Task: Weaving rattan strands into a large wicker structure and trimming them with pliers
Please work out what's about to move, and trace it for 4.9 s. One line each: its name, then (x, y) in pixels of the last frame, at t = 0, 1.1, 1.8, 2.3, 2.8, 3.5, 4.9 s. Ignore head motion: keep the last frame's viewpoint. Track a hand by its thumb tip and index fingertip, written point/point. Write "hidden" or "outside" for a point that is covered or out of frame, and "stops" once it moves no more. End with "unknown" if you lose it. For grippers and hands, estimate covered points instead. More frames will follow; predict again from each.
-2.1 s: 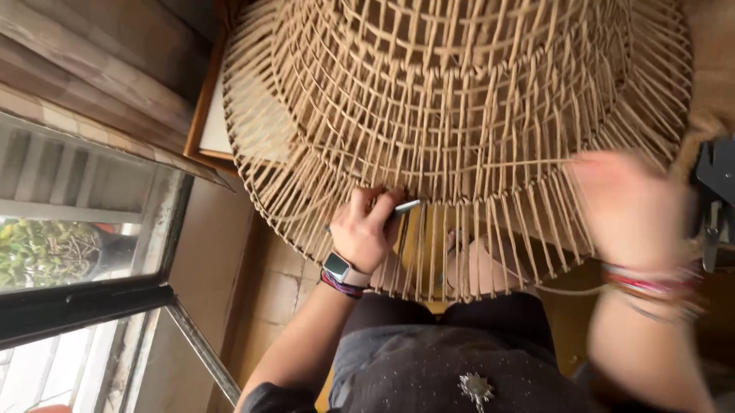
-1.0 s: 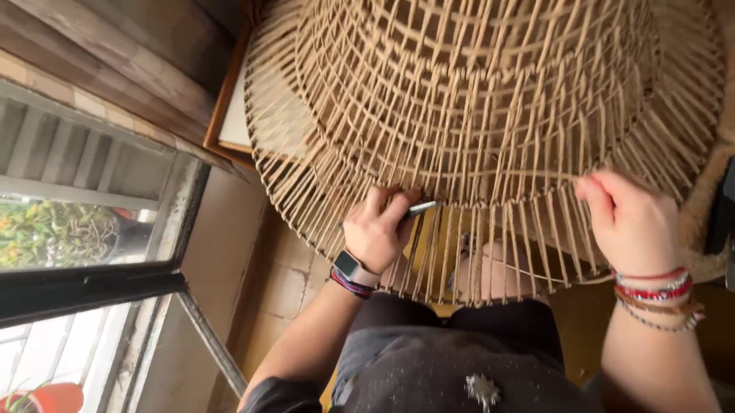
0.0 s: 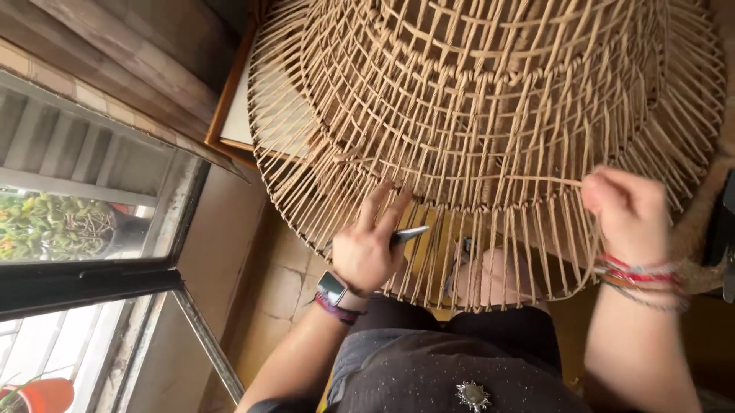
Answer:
large wicker lampshade: (485, 110) (485, 110) (485, 110) (485, 110) (485, 110) (483, 108) (452, 90)
yellow and black pliers: (393, 240) (376, 226) (382, 228) (402, 250) (408, 213) (402, 199) (288, 78)
long rattan strand: (557, 180) (514, 186) (535, 179) (555, 186) (589, 190) stops
left hand: (393, 219)/(412, 190) (379, 205)/(392, 162) (387, 208)/(390, 160) (416, 234)/(423, 220) (410, 207)/(413, 181) (416, 180)/(404, 183) (308, 71)/(296, 66)
right hand: (592, 183)/(590, 209) (538, 179)/(576, 211) (558, 168)/(562, 182) (561, 206)/(570, 195) (619, 148)/(629, 139) (622, 112)/(637, 112) (472, 144)/(486, 152)

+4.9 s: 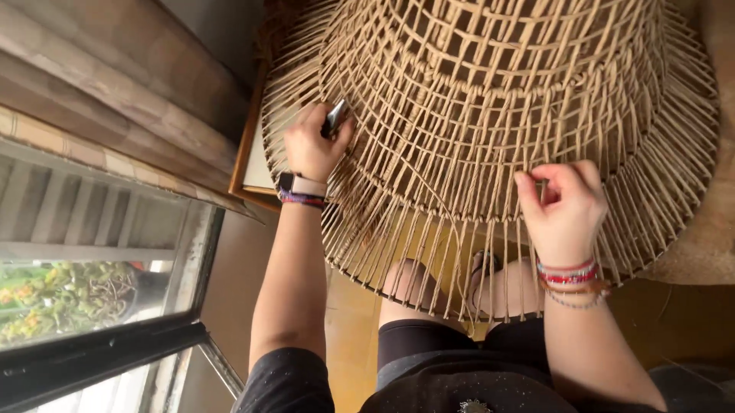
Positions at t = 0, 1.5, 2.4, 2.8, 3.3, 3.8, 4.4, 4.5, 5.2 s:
yellow and black pliers: (328, 126) (475, 354) (443, 304) (438, 303) (375, 282) (437, 294) (431, 279) (452, 273) (441, 234)
long rattan strand: (427, 187) (447, 286) (325, 297) (470, 274) (459, 242) (461, 262) (426, 209) (410, 203) (408, 175)
left hand: (349, 118)/(334, 114) (495, 339)/(490, 320) (460, 299)/(458, 280) (462, 298)/(461, 282) (392, 281)/(384, 267) (456, 294)/(460, 274) (415, 230)/(424, 226) (363, 222)/(373, 213) (388, 176)/(386, 173)
right hand: (520, 170)/(535, 176) (504, 319)/(493, 315) (493, 290)/(490, 277) (498, 290)/(496, 277) (546, 252)/(541, 242) (478, 278)/(473, 273) (437, 309)/(426, 302) (464, 310)/(455, 313) (450, 272)/(426, 265)

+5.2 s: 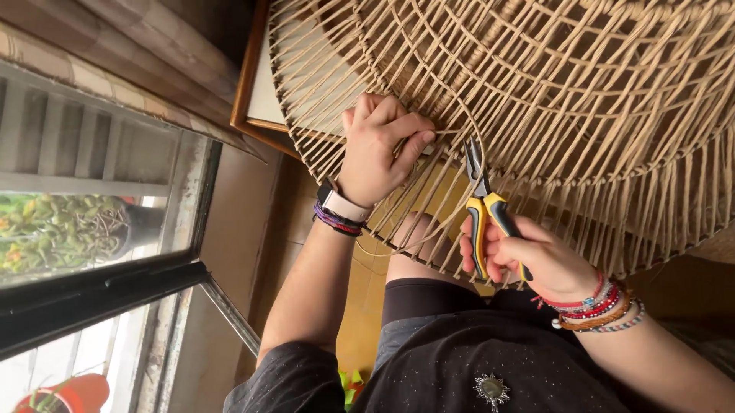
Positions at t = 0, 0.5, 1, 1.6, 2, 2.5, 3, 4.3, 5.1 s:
yellow and black pliers: (486, 206) (572, 237) (517, 215) (584, 238) (546, 217) (603, 243) (572, 210) (672, 232) (637, 197)
long rattan strand: (450, 132) (515, 162) (456, 129) (528, 182) (501, 160) (546, 185) (529, 160) (592, 175) (561, 159)
left hand: (433, 133)/(429, 129) (483, 178)/(495, 168) (460, 144)/(451, 148) (535, 196)/(528, 170) (503, 162)/(490, 167) (550, 190)/(558, 171) (536, 162)/(524, 163) (515, 172)/(601, 148) (614, 181)/(587, 145)
right hand: (493, 251)/(464, 241) (580, 277)/(598, 256) (526, 261)/(513, 252) (592, 279)/(592, 249) (560, 259)/(525, 240) (613, 271)/(617, 270) (596, 241)/(563, 240) (686, 257)/(682, 237) (658, 217)/(646, 197)

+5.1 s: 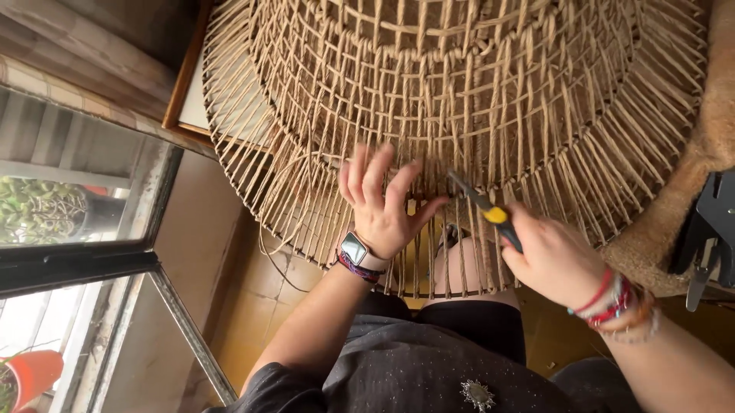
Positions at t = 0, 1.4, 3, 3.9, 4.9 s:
yellow and black pliers: (494, 215) (503, 200) (368, 206) stops
long rattan strand: (431, 174) (462, 173) (483, 171) (541, 158) (508, 156)
left hand: (452, 196)/(412, 159) (466, 185)/(445, 176) (386, 201)/(373, 191) (382, 203)/(370, 189) (379, 197)/(373, 183)
right hand: (508, 235)/(502, 215) (525, 234)/(508, 235) (522, 178)/(527, 186) (582, 181)/(573, 186) (534, 164)/(528, 162)

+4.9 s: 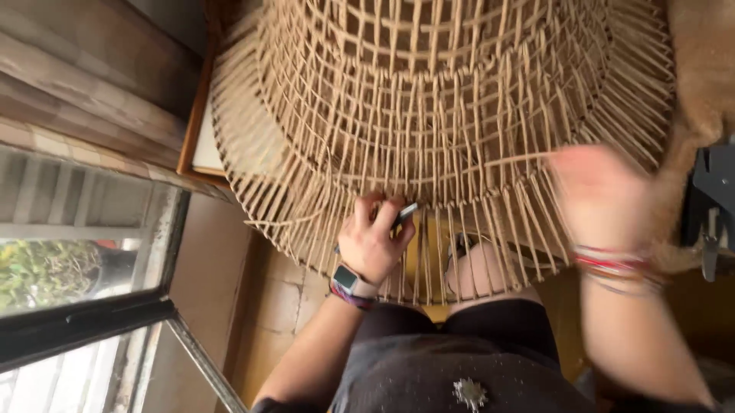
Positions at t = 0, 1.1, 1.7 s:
long rattan strand: (523, 157) (504, 150) (480, 174)
right hand: (549, 162)/(543, 161) (509, 158)/(522, 161) (497, 175)/(503, 170)

